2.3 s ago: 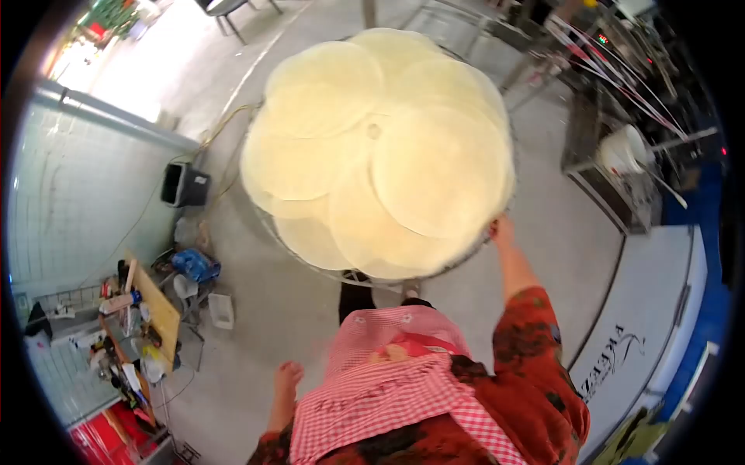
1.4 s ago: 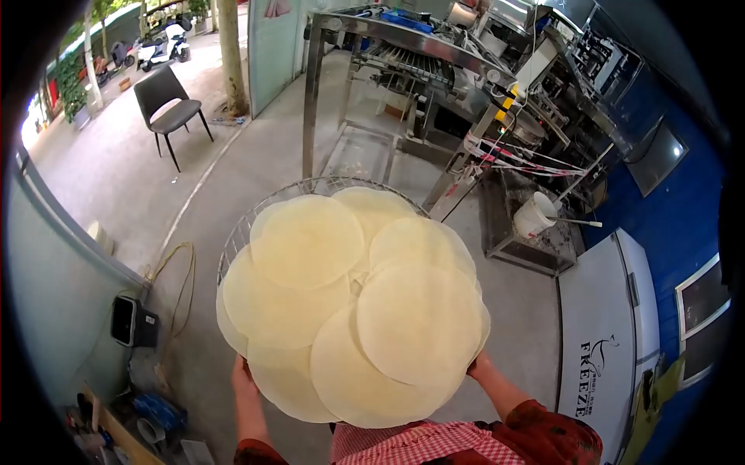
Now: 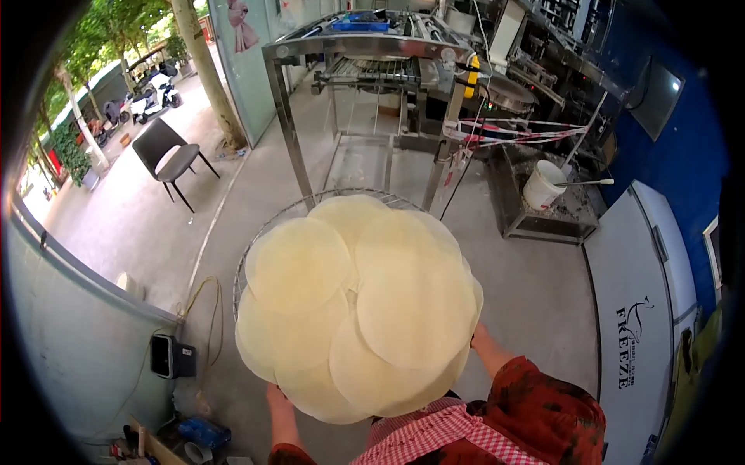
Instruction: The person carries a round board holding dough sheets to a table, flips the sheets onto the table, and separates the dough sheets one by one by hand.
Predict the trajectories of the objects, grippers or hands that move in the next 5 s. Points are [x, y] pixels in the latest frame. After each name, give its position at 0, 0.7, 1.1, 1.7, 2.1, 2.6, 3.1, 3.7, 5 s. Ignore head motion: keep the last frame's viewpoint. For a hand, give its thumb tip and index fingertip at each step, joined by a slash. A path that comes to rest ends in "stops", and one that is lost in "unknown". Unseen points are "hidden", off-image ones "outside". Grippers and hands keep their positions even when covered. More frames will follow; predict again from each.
pile of overlapping dough sheets: [356, 305] [359, 284] [363, 277] [363, 272] [366, 272] [370, 271] [371, 269] [367, 284] outside
round dough sheet: hidden [417, 65] [417, 65] [417, 65] [417, 65] [417, 65] [417, 65] [384, 191] hidden
left hand: [274, 374]/[281, 367] [293, 371]/[300, 365] [301, 359]/[307, 352] [303, 351]/[309, 344] [306, 351]/[311, 344] [305, 341]/[311, 331] [304, 338]/[309, 328] [320, 390]/[320, 376] unknown
right hand: [466, 310]/[456, 310] [461, 267]/[458, 275] [462, 266]/[458, 272] [460, 262]/[455, 267] [463, 265]/[457, 269] [470, 262]/[463, 267] [469, 259]/[463, 264] [476, 264]/[469, 267] outside

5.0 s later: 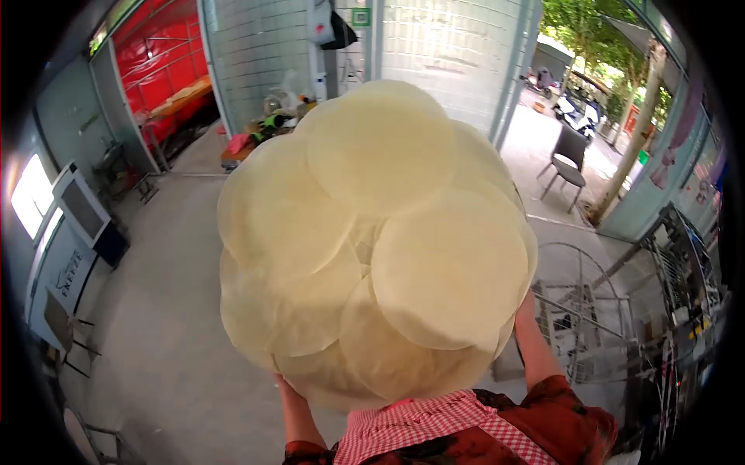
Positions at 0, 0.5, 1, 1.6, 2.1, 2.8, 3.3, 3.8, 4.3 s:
pile of overlapping dough sheets: [372, 246] [190, 246] [131, 218] [130, 169] [150, 132] [168, 108] [187, 97] [193, 89] [187, 82]
round dough sheet: [381, 149] [171, 159] [111, 147] [126, 114] [147, 101] [168, 87] [193, 79] [200, 74] [188, 74]
right hand: [520, 284]/[510, 280] [291, 216]/[287, 222] [186, 187]/[185, 193] [170, 150]/[169, 154] [182, 118]/[181, 120] [194, 98]/[193, 100] [207, 88]/[207, 90] [209, 78]/[210, 79] [212, 68]/[212, 70]

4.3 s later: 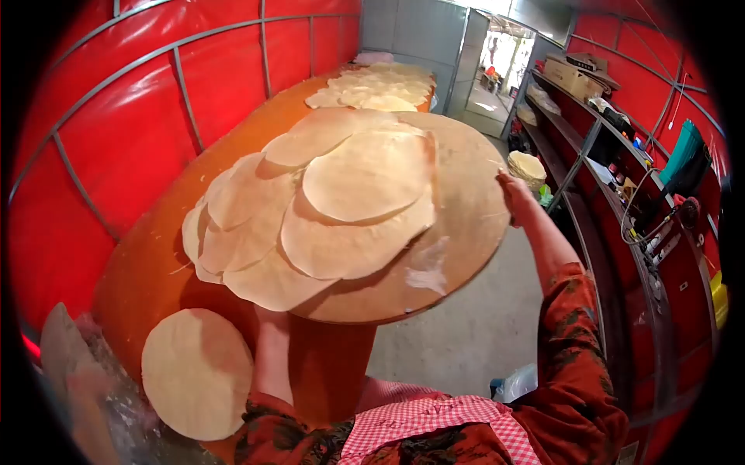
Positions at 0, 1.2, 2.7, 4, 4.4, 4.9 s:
round wooden board: [390, 221] outside hidden hidden hidden hidden
left hand: [258, 283]/[267, 270] [511, 384]/[506, 387] unknown
right hand: [500, 170]/[495, 176] outside unknown

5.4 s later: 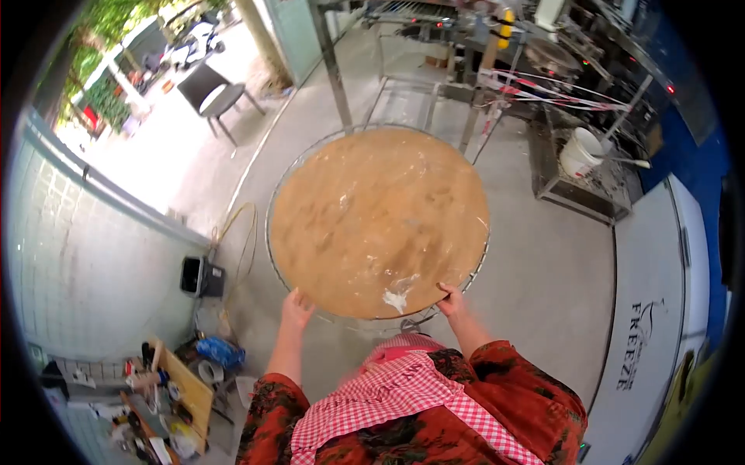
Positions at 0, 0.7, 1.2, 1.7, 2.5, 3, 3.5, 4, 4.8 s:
round wooden board: [380, 221] [346, 232] [346, 232] [346, 232] hidden hidden hidden hidden hidden
left hand: [299, 288]/[304, 285] outside outside outside outside outside outside outside outside
right hand: [441, 282]/[438, 276] [425, 304]/[430, 307] [349, 427]/[352, 423] outside outside outside outside outside outside

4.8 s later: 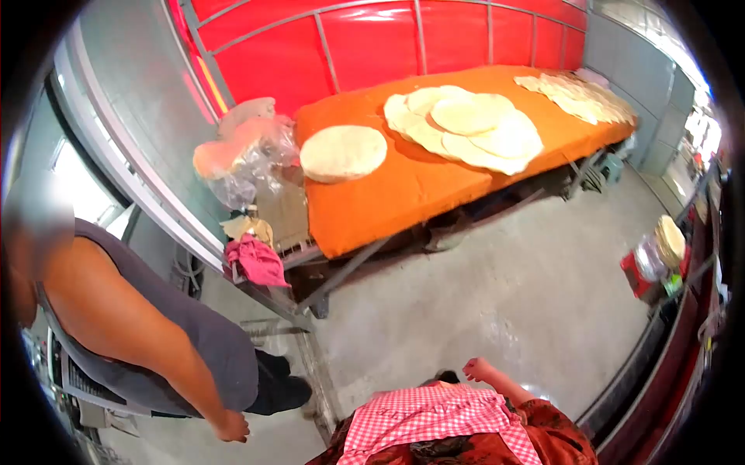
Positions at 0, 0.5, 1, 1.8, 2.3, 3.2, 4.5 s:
round dough sheet: [468, 114] [468, 114] [468, 114] [468, 114] [466, 110] [489, 120] [487, 116]
left hand: [359, 415]/[361, 415] [397, 386]/[398, 386] [405, 269]/[406, 268] [479, 169]/[474, 170] [500, 139]/[497, 138] [483, 135]/[482, 133] [485, 132]/[481, 134]
right hand: [462, 371]/[464, 373] [477, 265]/[477, 268] [498, 215]/[496, 217] [506, 143]/[503, 143] [481, 129]/[475, 122] [516, 136]/[506, 128] [505, 128]/[498, 125]

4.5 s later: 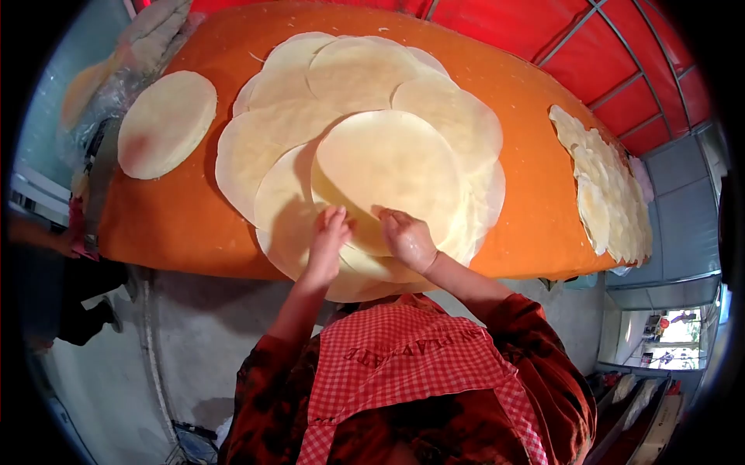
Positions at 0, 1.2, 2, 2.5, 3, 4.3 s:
round dough sheet: [388, 172] [385, 174] [399, 173] [397, 161] [413, 102] [405, 157]
left hand: [337, 212]/[335, 204] [327, 210]/[327, 205] [331, 207]/[326, 197] [334, 199]/[328, 194] [348, 201]/[337, 195] [349, 191]/[355, 192]
right hand: [388, 228]/[380, 213] [355, 239]/[359, 211] [401, 235]/[393, 220] [402, 218]/[397, 204] [475, 95]/[467, 84] [405, 209]/[403, 193]

